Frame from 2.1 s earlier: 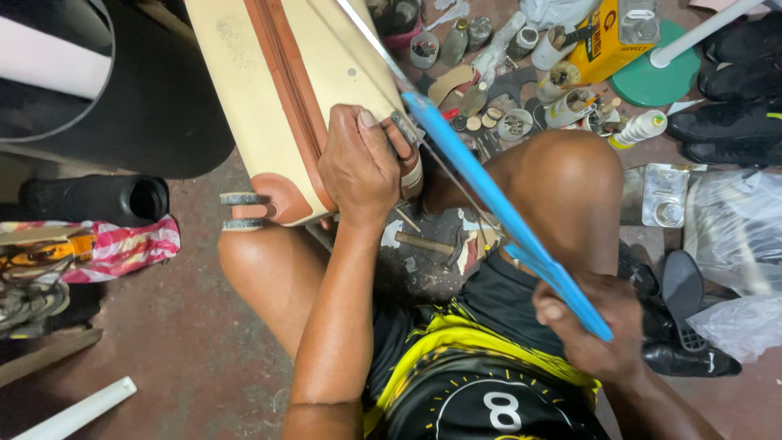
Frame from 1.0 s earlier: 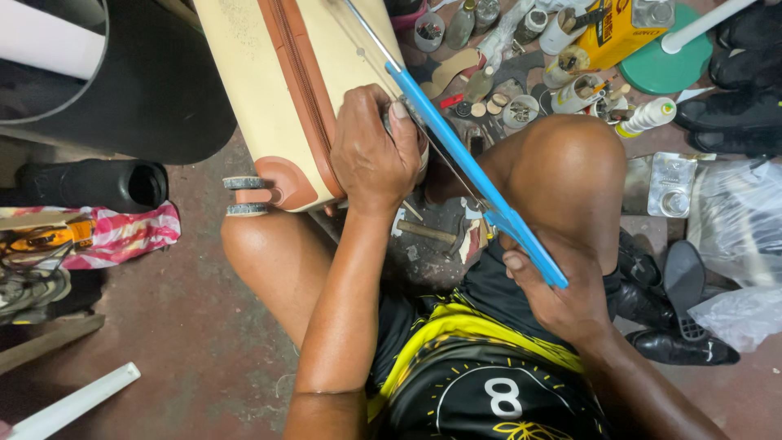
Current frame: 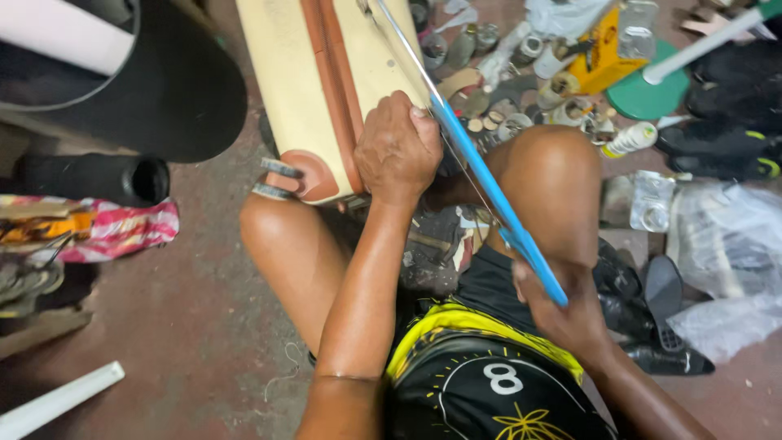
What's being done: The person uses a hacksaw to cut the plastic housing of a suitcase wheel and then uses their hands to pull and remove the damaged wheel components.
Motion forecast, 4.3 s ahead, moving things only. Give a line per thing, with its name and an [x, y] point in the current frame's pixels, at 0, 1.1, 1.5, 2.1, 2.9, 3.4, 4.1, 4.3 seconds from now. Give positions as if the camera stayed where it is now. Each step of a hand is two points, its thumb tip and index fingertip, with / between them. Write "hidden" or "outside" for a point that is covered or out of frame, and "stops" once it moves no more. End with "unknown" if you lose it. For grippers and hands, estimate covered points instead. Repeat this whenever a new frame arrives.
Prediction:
blue hacksaw: [458, 141] [460, 144] [431, 109] [474, 172] [454, 88] [453, 93] [513, 157] [450, 75]
cream suitcase with brown trim: [332, 83] [341, 80] [337, 83] [341, 107] [342, 104] [345, 106] [347, 101] [344, 95]
left hand: [427, 113]/[417, 118] [413, 96]/[408, 105] [402, 79]/[398, 87] [412, 89]/[402, 90] [413, 66]/[403, 71] [418, 68]/[407, 72] stops
right hand: [516, 258]/[515, 277] [496, 261]/[495, 271] [466, 224]/[482, 244] [501, 288]/[507, 308] [474, 182]/[485, 201] [471, 171]/[483, 189] [539, 282]/[544, 301] [488, 184]/[500, 199]

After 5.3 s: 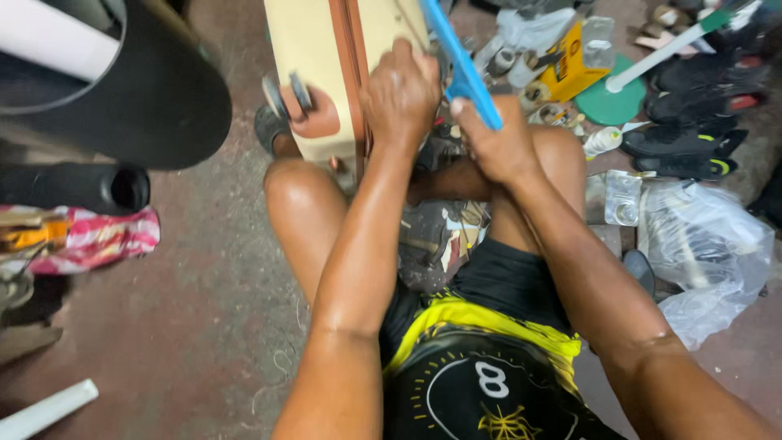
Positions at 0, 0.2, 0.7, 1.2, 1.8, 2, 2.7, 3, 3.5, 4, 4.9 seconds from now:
blue hacksaw: [442, 31] [469, 129] [474, 130] [487, 141] [483, 156] [425, 42] [495, 164] [446, 61] [432, 59] [444, 65] [462, 51]
cream suitcase with brown trim: [345, 67] [327, 75] [334, 63] [343, 66] [334, 67] [336, 72] [346, 78] [350, 83] [341, 75] [346, 80] [343, 82]
right hand: [468, 144]/[476, 160] [513, 242]/[518, 259] [502, 230]/[507, 247] [515, 254]/[524, 278] [510, 242]/[520, 262] [462, 153]/[469, 166] [520, 274]/[518, 283] [470, 158]/[477, 176] [487, 188]/[490, 199] [479, 171]/[482, 178] [479, 165]/[488, 178]

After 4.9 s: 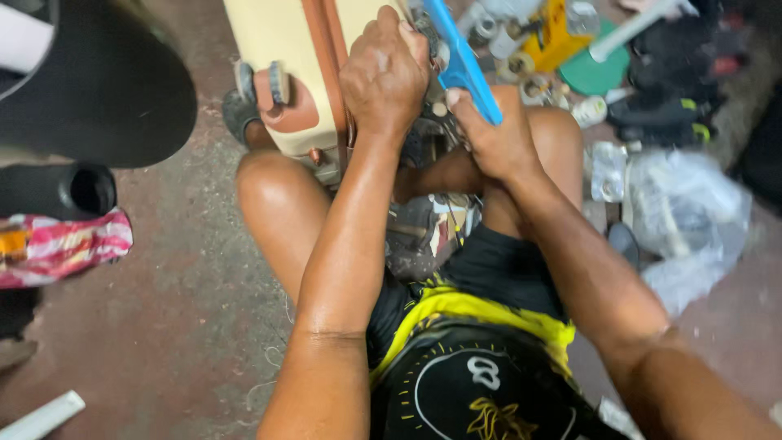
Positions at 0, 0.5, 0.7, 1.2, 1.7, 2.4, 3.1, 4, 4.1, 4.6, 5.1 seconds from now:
blue hacksaw: [442, 24] [437, 41] [479, 133] [479, 134] [479, 145] [458, 66] [463, 102] [444, 62] [462, 86] outside [538, 122]
cream suitcase with brown trim: [318, 64] [324, 72] [314, 75] [311, 74] [310, 80] [323, 81] [318, 90] [321, 92] [309, 84] [304, 29] [334, 7]
left hand: [403, 29]/[392, 34] [402, 29]/[389, 35] [403, 27]/[390, 33] [402, 29]/[391, 33] [391, 31]/[379, 29] [410, 28]/[400, 47] [415, 38]/[402, 60] [407, 32]/[388, 58] [401, 34]/[387, 58] [385, 12]/[377, 19] [384, 20]/[376, 43]
right hand: [465, 146]/[475, 160] [454, 135]/[465, 150] [504, 221]/[504, 227] [513, 230]/[512, 233] [516, 242]/[523, 262] [479, 150]/[482, 151] [492, 187]/[498, 202] [445, 111]/[464, 132] [471, 164]/[481, 182] [450, 98]/[458, 120] [559, 204]/[567, 218]

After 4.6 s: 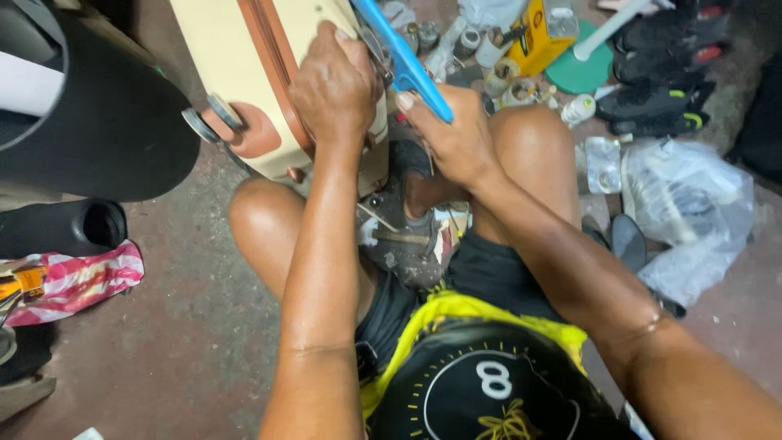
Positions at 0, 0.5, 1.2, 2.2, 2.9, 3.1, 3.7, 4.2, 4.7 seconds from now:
blue hacksaw: [379, 24] [525, 121] hidden [483, 118] stops
cream suitcase with brown trim: [275, 71] [296, 47] [313, 45] [312, 28] [330, 9] [332, 8] [315, 34] [310, 42] [310, 45]
left hand: [347, 43]/[342, 49] [345, 51]/[343, 72] [345, 35]/[359, 29] [373, 35]/[387, 56] [386, 51]/[381, 62] [397, 51]/[383, 58] [348, 49]/[364, 58] [354, 38]/[388, 73] [351, 41]/[364, 52]
right hand: [419, 114]/[431, 133] [559, 197]/[569, 209] [546, 225]/[549, 194] [389, 127]/[402, 74] [395, 134]/[402, 85] [392, 139]/[403, 91] [406, 94]/[395, 91] [402, 102]/[400, 111] [406, 103]/[396, 103]

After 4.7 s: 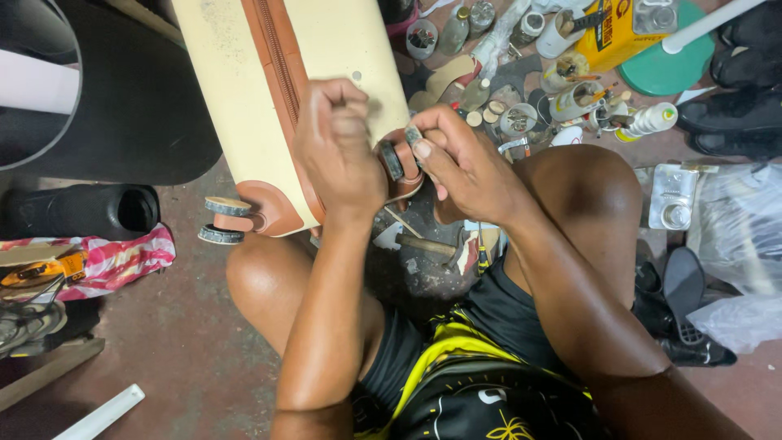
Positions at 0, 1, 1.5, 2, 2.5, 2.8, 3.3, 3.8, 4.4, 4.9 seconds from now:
cream suitcase with brown trim: [291, 100] [296, 116] [296, 125] [281, 106] [299, 71] [310, 59] [323, 61] [322, 63] [310, 81] [291, 84]
left hand: [340, 106]/[366, 95] [391, 130]/[391, 142] [400, 139]/[394, 146] [376, 119]/[391, 112] [378, 111]/[399, 105] [381, 123]/[403, 112] [388, 102]/[406, 119] [393, 105]/[413, 117] [350, 100]/[381, 106] [357, 137]/[359, 131]
right hand: [419, 147]/[410, 138] [423, 142]/[416, 138] [417, 138]/[417, 135] [398, 192]/[414, 129] [411, 186]/[424, 133] [416, 182]/[432, 129] [428, 181]/[435, 133] [424, 176]/[434, 127] [439, 154]/[429, 129] [399, 139]/[397, 130]

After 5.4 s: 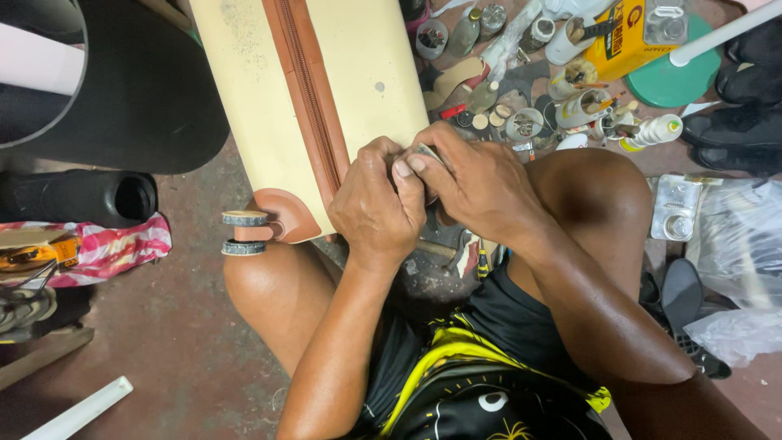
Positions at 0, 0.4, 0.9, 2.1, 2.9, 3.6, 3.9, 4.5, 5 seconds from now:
blue hacksaw: [519, 152] [519, 152] [519, 152] [569, 257] [478, 208] [446, 191] [471, 230] [494, 286] [508, 322]
cream suitcase with brown trim: [312, 104] [319, 104] [336, 79] [347, 91] [317, 105] [304, 93] [318, 79] [319, 94] [321, 96]
left hand: [402, 156]/[396, 146] [404, 155]/[404, 150] [403, 166]/[393, 159] [435, 181]/[416, 153] [424, 184]/[393, 162] [426, 158]/[412, 153] [424, 144]/[407, 146] [419, 150]/[405, 152] [425, 154]/[411, 158]
right hand: [423, 158]/[425, 150] [427, 150]/[424, 143] [582, 228]/[577, 225] [550, 283]/[554, 289] [538, 328]/[538, 335] [509, 278]/[512, 284] [530, 317]/[518, 311] [553, 339]/[551, 337] [561, 355]/[562, 369]

